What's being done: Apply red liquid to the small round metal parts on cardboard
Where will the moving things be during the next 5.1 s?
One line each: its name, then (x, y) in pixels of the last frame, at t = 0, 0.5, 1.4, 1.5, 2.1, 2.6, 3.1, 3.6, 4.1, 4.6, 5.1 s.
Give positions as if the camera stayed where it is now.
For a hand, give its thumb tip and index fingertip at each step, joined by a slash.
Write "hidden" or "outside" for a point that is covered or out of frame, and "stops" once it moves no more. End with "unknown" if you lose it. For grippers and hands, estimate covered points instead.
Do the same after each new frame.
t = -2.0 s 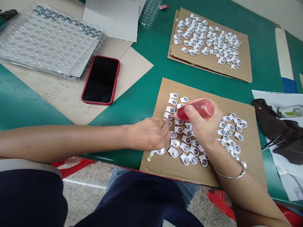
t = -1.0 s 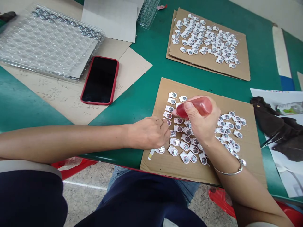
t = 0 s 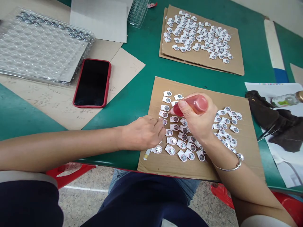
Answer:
red squeeze bottle with needle tip: (190, 105) (190, 107) (192, 109) (192, 109) (192, 110) (192, 110) (200, 111) (193, 109) (192, 110) (190, 111) (189, 112)
metal tweezers with yellow end: (152, 140) (152, 139) (152, 136) (151, 136) (151, 135) (150, 133) (147, 121) (146, 121) (144, 117) (143, 108) (143, 108)
left hand: (162, 131)/(159, 131) (161, 131)/(159, 131) (161, 128)/(157, 130) (160, 129)/(157, 130) (158, 128)/(157, 129) (155, 125)/(153, 129) (157, 120)/(158, 124) (157, 121)/(158, 123) (157, 119)/(158, 120) (157, 115)/(158, 115) (158, 115)/(157, 115)
right hand: (178, 105)/(185, 100) (176, 107)/(184, 102) (180, 107)/(186, 104) (180, 107)/(186, 104) (180, 108)/(186, 105) (180, 108)/(186, 105) (193, 106)/(194, 104) (182, 107)/(187, 105) (181, 109)/(186, 105) (178, 110)/(183, 106) (178, 111)/(182, 106)

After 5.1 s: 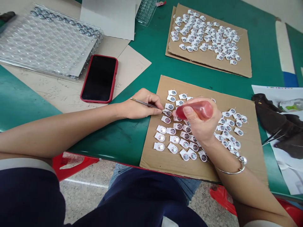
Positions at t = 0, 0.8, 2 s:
red squeeze bottle with needle tip: (194, 110) (226, 98) (212, 101)
metal tweezers with yellow end: (147, 105) (137, 72) (143, 83)
left hand: (162, 112)/(161, 112) (147, 63)/(149, 77) (155, 79)/(151, 89)
right hand: (183, 109)/(187, 104) (240, 88)/(223, 91) (216, 92)/(208, 95)

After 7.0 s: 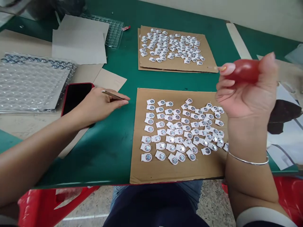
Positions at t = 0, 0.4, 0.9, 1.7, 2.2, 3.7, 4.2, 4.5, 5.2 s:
red squeeze bottle with needle tip: (246, 71) (249, 69) (220, 59) (185, 87) (183, 91) (162, 109) stops
metal tweezers with yellow end: (114, 96) (150, 74) (146, 82) (140, 145) (138, 123) (150, 154) stops
cardboard sheet with rows of small round parts: (183, 131) (184, 131) (187, 136) (184, 136) stops
left hand: (129, 100)/(130, 100) (158, 82)/(157, 84) (156, 87)/(154, 90) (147, 135)/(151, 136) (148, 126)/(149, 123) (152, 142)/(151, 141) stops
right hand: (280, 48)/(240, 64) (287, 41)/(239, 66) (252, 21)/(210, 61) (187, 73)/(178, 86) (185, 78)/(176, 88) (150, 114)/(159, 105) (147, 115)/(158, 106) (147, 114)/(158, 106) (149, 112)/(159, 104)

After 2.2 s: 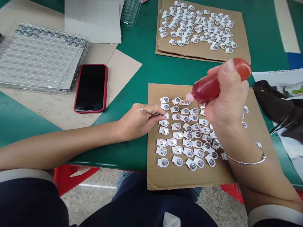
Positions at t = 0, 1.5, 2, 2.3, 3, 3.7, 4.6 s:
red squeeze bottle with needle tip: (219, 81) (184, 101) (183, 102) (183, 102) (183, 101) (186, 100) (186, 98)
metal tweezers with yellow end: (153, 113) (163, 147) (163, 147) (164, 147) (163, 147) (162, 144) (159, 139)
left hand: (163, 117)/(165, 115) (166, 135)/(164, 134) (166, 135)/(163, 134) (166, 134)/(163, 135) (166, 135)/(163, 134) (165, 133)/(163, 133) (163, 128)/(161, 130)
right hand: (231, 61)/(209, 76) (170, 105)/(180, 96) (167, 105)/(179, 96) (167, 105)/(179, 96) (169, 103)/(180, 95) (170, 101)/(182, 93) (168, 103)/(182, 90)

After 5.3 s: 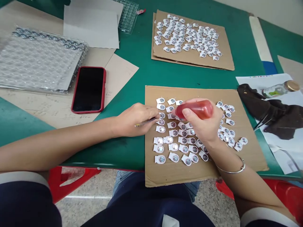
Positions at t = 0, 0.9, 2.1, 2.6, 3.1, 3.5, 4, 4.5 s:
red squeeze bottle with needle tip: (194, 110) (189, 111) (189, 112) (189, 112) (189, 113) (188, 113) (187, 113) (186, 113)
metal tweezers with yellow end: (147, 122) (149, 128) (148, 124) (148, 120) (147, 116) (147, 114) stops
right hand: (182, 112)/(186, 104) (178, 112)/(183, 105) (178, 114)/(182, 108) (179, 113)/(181, 107) (179, 114)/(181, 108) (178, 115)/(181, 108) (176, 115)/(179, 108) (176, 114)/(178, 108)

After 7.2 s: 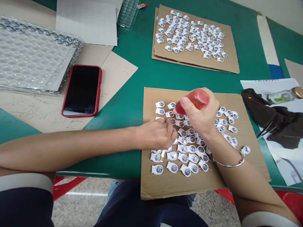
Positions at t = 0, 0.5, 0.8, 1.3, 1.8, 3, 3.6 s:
red squeeze bottle with needle tip: (192, 102) (193, 102) (192, 102) (193, 100) (195, 100) (206, 111) (201, 111)
metal tweezers with yellow end: (165, 144) (165, 144) (164, 144) (164, 143) (164, 143) (157, 134) (158, 135)
left hand: (171, 132)/(168, 132) (171, 132)/(167, 133) (170, 132)/(167, 133) (170, 132)/(167, 132) (171, 131)/(167, 132) (162, 124)/(161, 128) (165, 126)/(162, 129)
right hand: (180, 100)/(188, 98) (180, 99)/(189, 97) (181, 99)/(189, 97) (182, 97)/(190, 95) (182, 98)/(191, 94) (194, 111)/(199, 104) (189, 111)/(196, 104)

